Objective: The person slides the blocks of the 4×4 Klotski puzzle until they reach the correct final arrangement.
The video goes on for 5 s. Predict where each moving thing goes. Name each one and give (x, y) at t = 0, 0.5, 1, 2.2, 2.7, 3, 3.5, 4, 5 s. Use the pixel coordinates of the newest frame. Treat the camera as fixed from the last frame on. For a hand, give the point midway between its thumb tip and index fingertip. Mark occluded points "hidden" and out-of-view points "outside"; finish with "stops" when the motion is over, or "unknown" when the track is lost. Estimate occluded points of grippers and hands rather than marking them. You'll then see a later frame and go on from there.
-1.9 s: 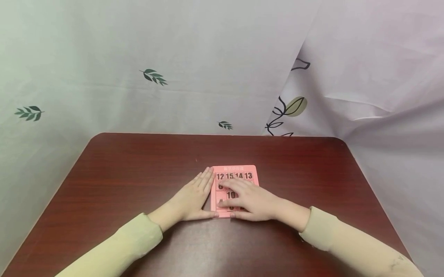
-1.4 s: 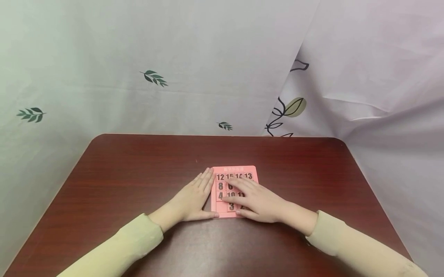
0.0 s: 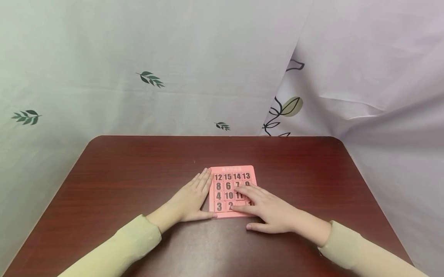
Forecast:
pink number 1 tile: (250, 205) (251, 205) (240, 206) stops
pink number 9 tile: (247, 185) (247, 185) (247, 185) (248, 185) (249, 194) stops
pink number 13 tile: (246, 175) (246, 175) (246, 175) (246, 175) (246, 175) (247, 176) (247, 184) stops
pink number 15 tile: (228, 176) (228, 176) (228, 176) (228, 176) (228, 176) (228, 176) (228, 176) (228, 176) (236, 176)
right hand: (237, 220) (251, 218) (245, 218) (250, 193) (250, 193) (248, 183) (246, 189) (246, 183) (236, 182)

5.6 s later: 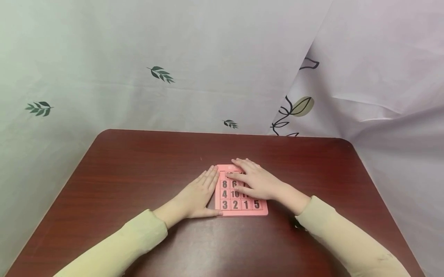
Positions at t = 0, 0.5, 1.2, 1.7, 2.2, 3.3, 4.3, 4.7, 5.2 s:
pink number 4 tile: (225, 195) (225, 195) (225, 195) (225, 194) (224, 185) stops
pink number 3 tile: (225, 205) (225, 205) (225, 205) (225, 205) (225, 205) (225, 194) stops
pink number 2 tile: (235, 205) (235, 205) (235, 205) (235, 205) (235, 205) (235, 205) (227, 205) stops
pink number 1 tile: (246, 205) (246, 205) (246, 205) (246, 205) hidden hidden hidden (246, 204) (236, 205)
pink number 8 tile: (225, 185) (225, 185) (225, 175) stops
right hand: (227, 184) (233, 191) (225, 185) (226, 205) (225, 198) (230, 208) (233, 215) (248, 217) (239, 216)

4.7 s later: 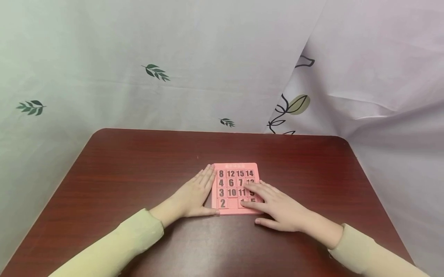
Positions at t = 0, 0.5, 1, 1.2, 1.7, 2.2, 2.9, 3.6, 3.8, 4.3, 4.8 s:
pink number 1 tile: (243, 202) (232, 203) stops
pink number 5 tile: (253, 202) (253, 202) (253, 203) (244, 202) stops
pink number 9 tile: (252, 193) (252, 193) (252, 193) (252, 193) (252, 191) (253, 192) (254, 202) stops
pink number 13 tile: (250, 182) (250, 182) (250, 182) (250, 182) (250, 182) (250, 182) (250, 182) (251, 183) (251, 186) (252, 193) (252, 193)
pink number 14 tile: (249, 173) (249, 173) (249, 173) (249, 173) (249, 173) (249, 173) (249, 173) (249, 173) (249, 173) (249, 175) (250, 183)
right hand: (245, 216) (235, 215) (256, 215) (249, 215) (254, 205) (257, 205) (255, 210) (253, 191) stops

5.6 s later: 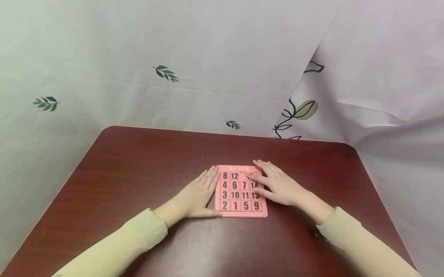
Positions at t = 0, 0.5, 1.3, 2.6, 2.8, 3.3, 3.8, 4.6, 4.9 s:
pink number 3 tile: (225, 195) (225, 195) (225, 195) (225, 195) (225, 195) (225, 192) (224, 185) stops
pink number 2 tile: (225, 205) (225, 205) (225, 205) (225, 205) (225, 205) (225, 205) (225, 205) (224, 196) (225, 195)
pink number 12 tile: (234, 176) (235, 176) (244, 176) hidden hidden hidden hidden (244, 177) (244, 177)
right hand: (249, 185) (239, 185) (236, 184) (227, 186) (227, 187) (228, 200) (227, 202) (229, 207) (238, 216)

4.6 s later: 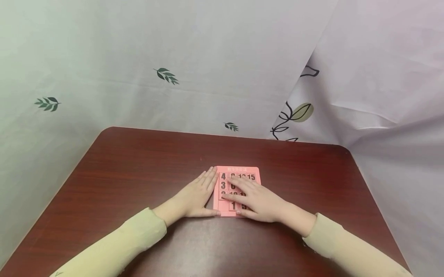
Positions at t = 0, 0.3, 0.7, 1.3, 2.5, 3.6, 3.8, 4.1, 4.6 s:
pink number 1 tile: (234, 206) (234, 205) (224, 205) stops
pink number 5 tile: (244, 207) (244, 207) (243, 206) (243, 206) (234, 206) stops
pink number 9 tile: (254, 206) (254, 206) (254, 206) (254, 206) (244, 205) stops
pink number 14 tile: hidden hidden (252, 186) (252, 186) hidden (253, 186) (253, 194) stops
right hand: (227, 207) (236, 216) (227, 216) (245, 218) (247, 213) (254, 197) (254, 204) (254, 201) (252, 194)

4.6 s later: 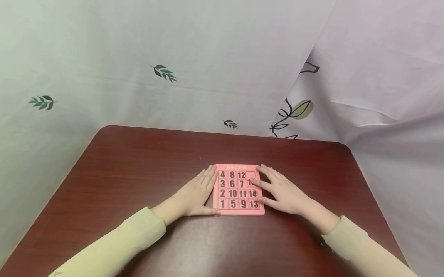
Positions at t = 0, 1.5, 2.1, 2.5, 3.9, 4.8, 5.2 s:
pink number 4 tile: (223, 175) (223, 175) (223, 175) (226, 176) (232, 176) stops
pink number 8 tile: (232, 175) (233, 176) (241, 175) hidden hidden (241, 176) (241, 176)
right hand: (252, 192) (231, 185) (230, 186) (223, 185) (226, 197) (225, 208) (225, 214)

